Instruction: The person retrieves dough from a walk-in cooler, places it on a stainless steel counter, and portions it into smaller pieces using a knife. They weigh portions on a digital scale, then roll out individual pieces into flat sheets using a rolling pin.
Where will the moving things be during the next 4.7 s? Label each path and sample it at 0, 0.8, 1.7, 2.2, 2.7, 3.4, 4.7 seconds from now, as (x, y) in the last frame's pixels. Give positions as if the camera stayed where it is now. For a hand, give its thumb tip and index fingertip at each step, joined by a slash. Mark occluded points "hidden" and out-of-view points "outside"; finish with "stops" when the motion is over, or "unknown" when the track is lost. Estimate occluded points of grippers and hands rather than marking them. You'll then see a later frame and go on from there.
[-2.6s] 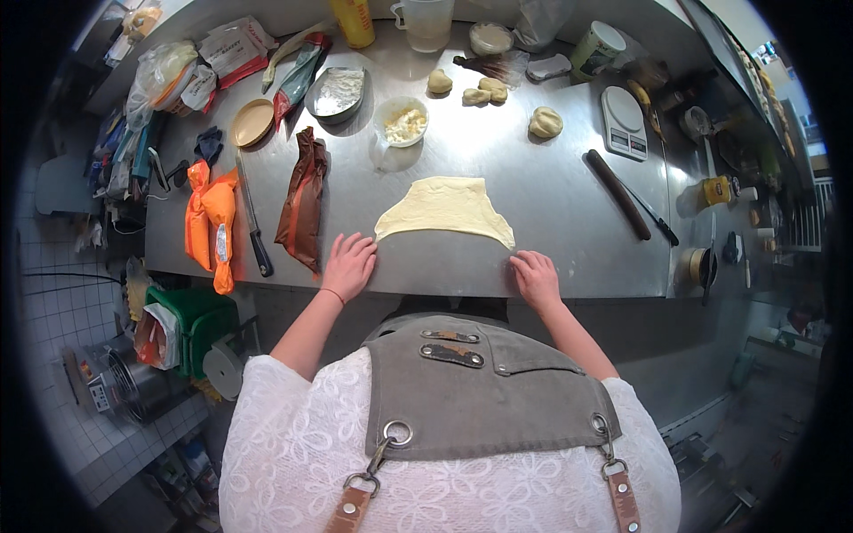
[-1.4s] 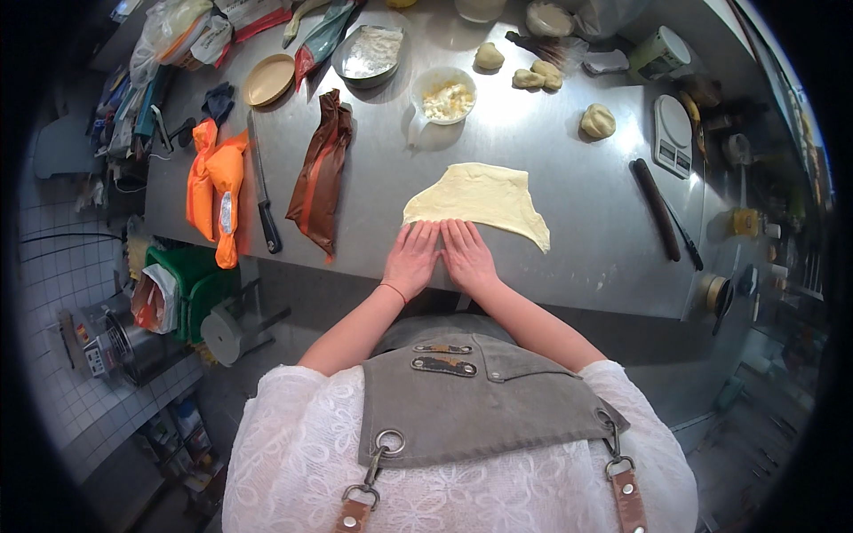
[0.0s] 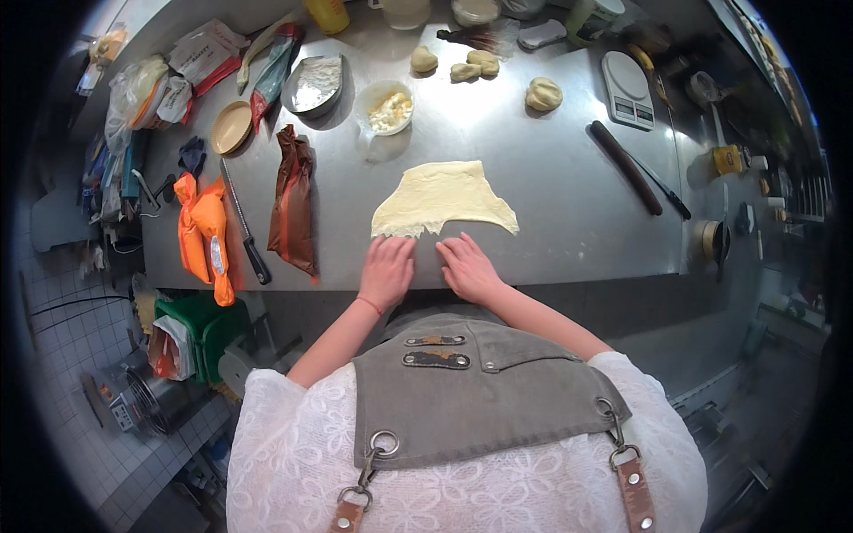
left hand: (409, 260)/(408, 234) (454, 242)/(453, 214) (475, 240)/(481, 213) (483, 255)/(484, 231) (442, 255)/(435, 230) (405, 188)/(389, 181) (378, 159)/(376, 158)
right hand: (446, 268)/(441, 236) (460, 241)/(460, 213) (490, 240)/(494, 214) (488, 255)/(490, 231) (450, 258)/(440, 230) (515, 187)/(509, 173) (492, 154)/(498, 155)

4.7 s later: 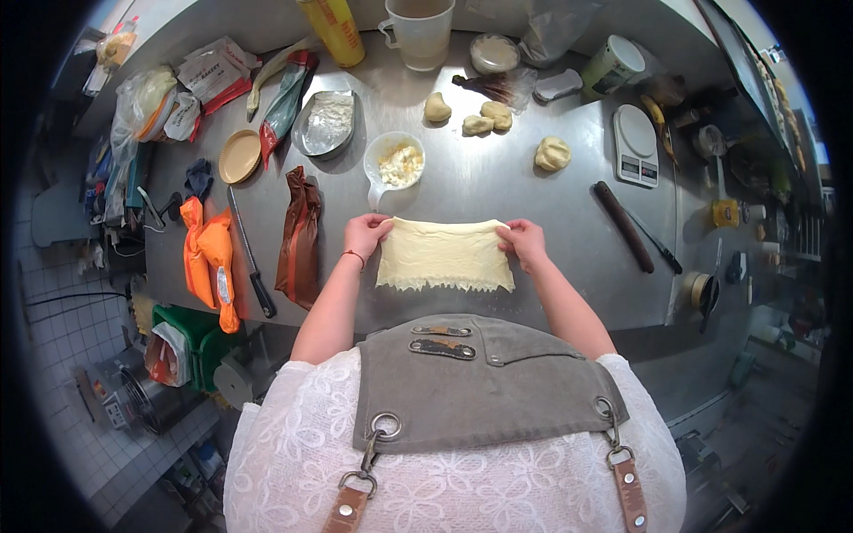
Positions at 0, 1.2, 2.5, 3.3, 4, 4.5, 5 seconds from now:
dough sheet with a frayed edge: (445, 253) (449, 254) (449, 248) (466, 259) stops
large smooth piece of dough: (552, 153) (552, 153) (552, 153) (552, 153) (566, 151) (650, 229) (677, 290)
dark wooden rolling pin: (625, 227) (625, 227) (625, 227) (625, 227) (626, 213) (675, 202) (671, 208)
left hand: (390, 224)/(387, 221) (409, 227)/(389, 227) (441, 245)/(441, 218) (470, 244)/(463, 231) (587, 148)/(571, 152) (672, 236)/(658, 225) (688, 303)/(680, 289)
right hand: (499, 228)/(504, 227) (481, 225)/(510, 218) (464, 251)/(462, 218) (577, 267)/(580, 254) (667, 251)/(675, 236) (694, 236)/(705, 221) (702, 279)/(695, 278)

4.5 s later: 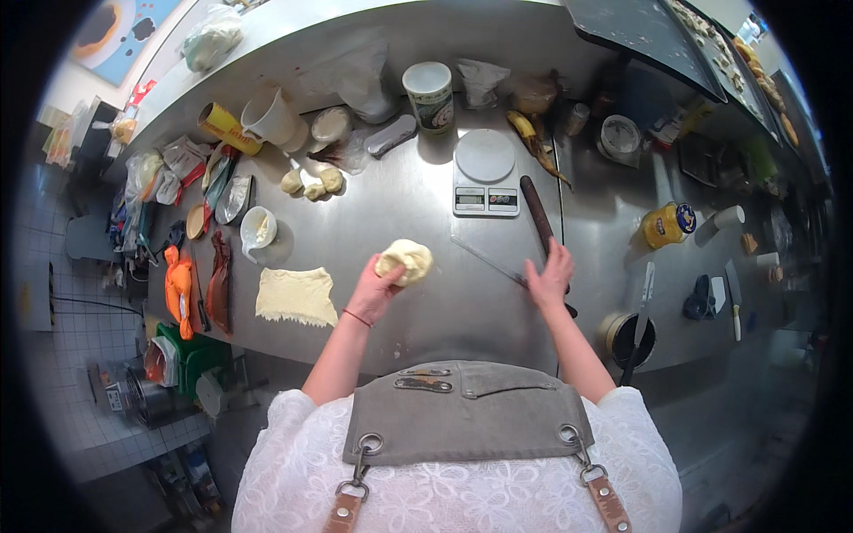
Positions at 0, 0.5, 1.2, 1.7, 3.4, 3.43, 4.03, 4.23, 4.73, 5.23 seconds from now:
large smooth piece of dough: (405, 261) (431, 334) (399, 357) (381, 387) (417, 337) (417, 333) (417, 307) (407, 311) (416, 311) (416, 301)
left hand: (401, 266)/(394, 255) (411, 349)/(410, 330) (363, 340)/(372, 344) (366, 367)/(378, 358) (384, 322)/(390, 328) (386, 320)/(390, 324) (381, 306)/(399, 296) (378, 308)/(394, 295) (354, 293)/(356, 275) (400, 324)/(406, 301)
right hand: (525, 264)/(547, 241) (446, 320)/(447, 318) (417, 345)/(413, 353) (371, 372)/(373, 364) (432, 322)/(439, 332) (432, 320)/(441, 329) (438, 296)/(462, 275) (404, 315)/(417, 285) (376, 339)/(380, 305) (434, 312)/(439, 289)

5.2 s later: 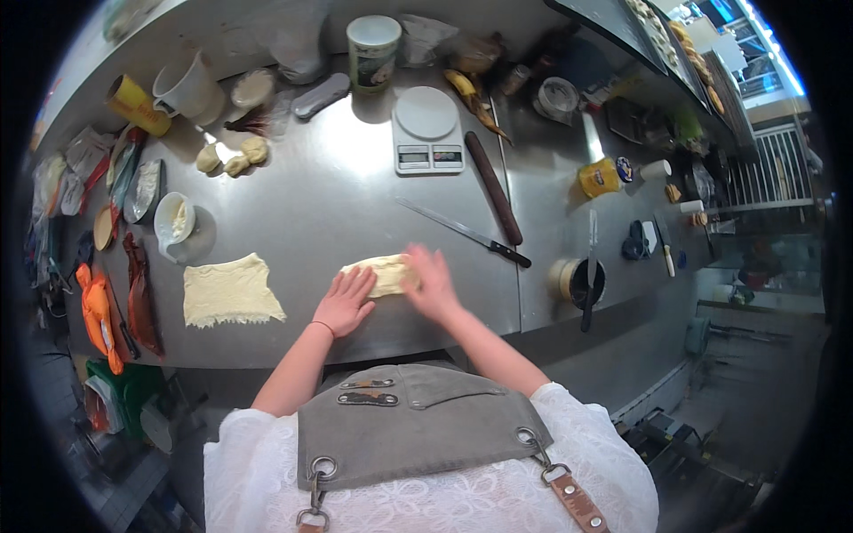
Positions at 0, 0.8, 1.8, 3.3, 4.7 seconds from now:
dark wooden rolling pin: (494, 188) (412, 248) (427, 258) (370, 228) (375, 289)
left hand: (372, 304)/(372, 276) (420, 322)/(416, 284) (417, 333)/(411, 296) (319, 188)/(311, 166) (340, 277)/(331, 249)
right hand: (410, 282)/(412, 256) (454, 271)/(458, 252) (463, 283)/(469, 267) (396, 184)/(403, 160) (402, 273)/(411, 239)

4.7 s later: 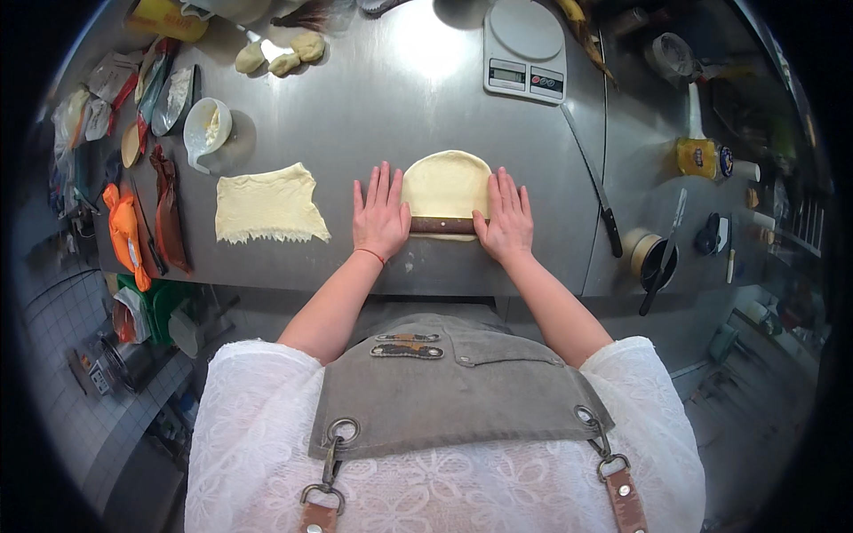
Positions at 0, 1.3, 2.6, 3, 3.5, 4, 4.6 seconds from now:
dark wooden rolling pin: (443, 225) (449, 281) (439, 149) (441, 148) (445, 126) (432, 116) (470, 166)
left hand: (404, 206)/(397, 172) (400, 293)/(407, 274) (390, 105)/(374, 78) (403, 142)/(397, 110) (403, 105)/(396, 75) (400, 81)/(395, 63) (449, 148)/(452, 115)
right hand: (477, 213)/(496, 177) (495, 286)/(498, 266) (476, 113)/(496, 77) (478, 136)/(492, 100) (475, 98)/(490, 62) (477, 106)/(482, 80) (507, 188)/(527, 158)

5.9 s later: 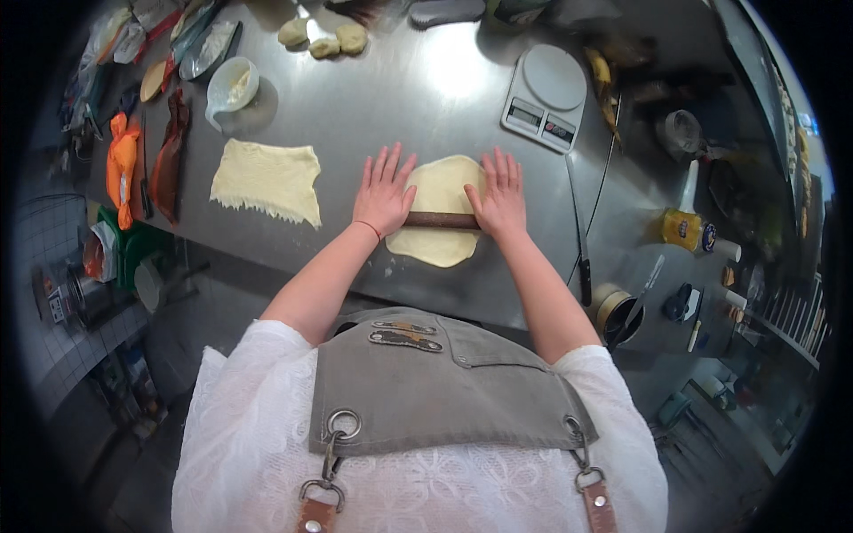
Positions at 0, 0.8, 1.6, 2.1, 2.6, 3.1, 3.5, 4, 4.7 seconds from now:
large smooth piece of dough: (439, 208) (439, 208) (439, 208) (439, 208) (439, 208) (436, 199) (434, 218) (421, 243) (420, 210)
dark wooden rolling pin: (439, 220) (438, 255) (430, 206) (424, 161) (424, 132) (430, 107) stops
left hand: (410, 181)/(407, 148) (409, 289)/(413, 257) (398, 232)/(388, 194) (392, 119)/(384, 89) (406, 113)/(407, 84) (424, 167)/(417, 148) (407, 187)/(397, 181) (341, 237)/(351, 226) (343, 239)/(352, 236)
right hand: (466, 179)/(486, 149) (470, 291)/(492, 262) (463, 225)/(478, 190) (456, 105)/(472, 71) (484, 130)/(488, 109) (480, 171)/(488, 168) (487, 216)/(491, 213) (496, 298)/(496, 290) (469, 277)/(464, 269)

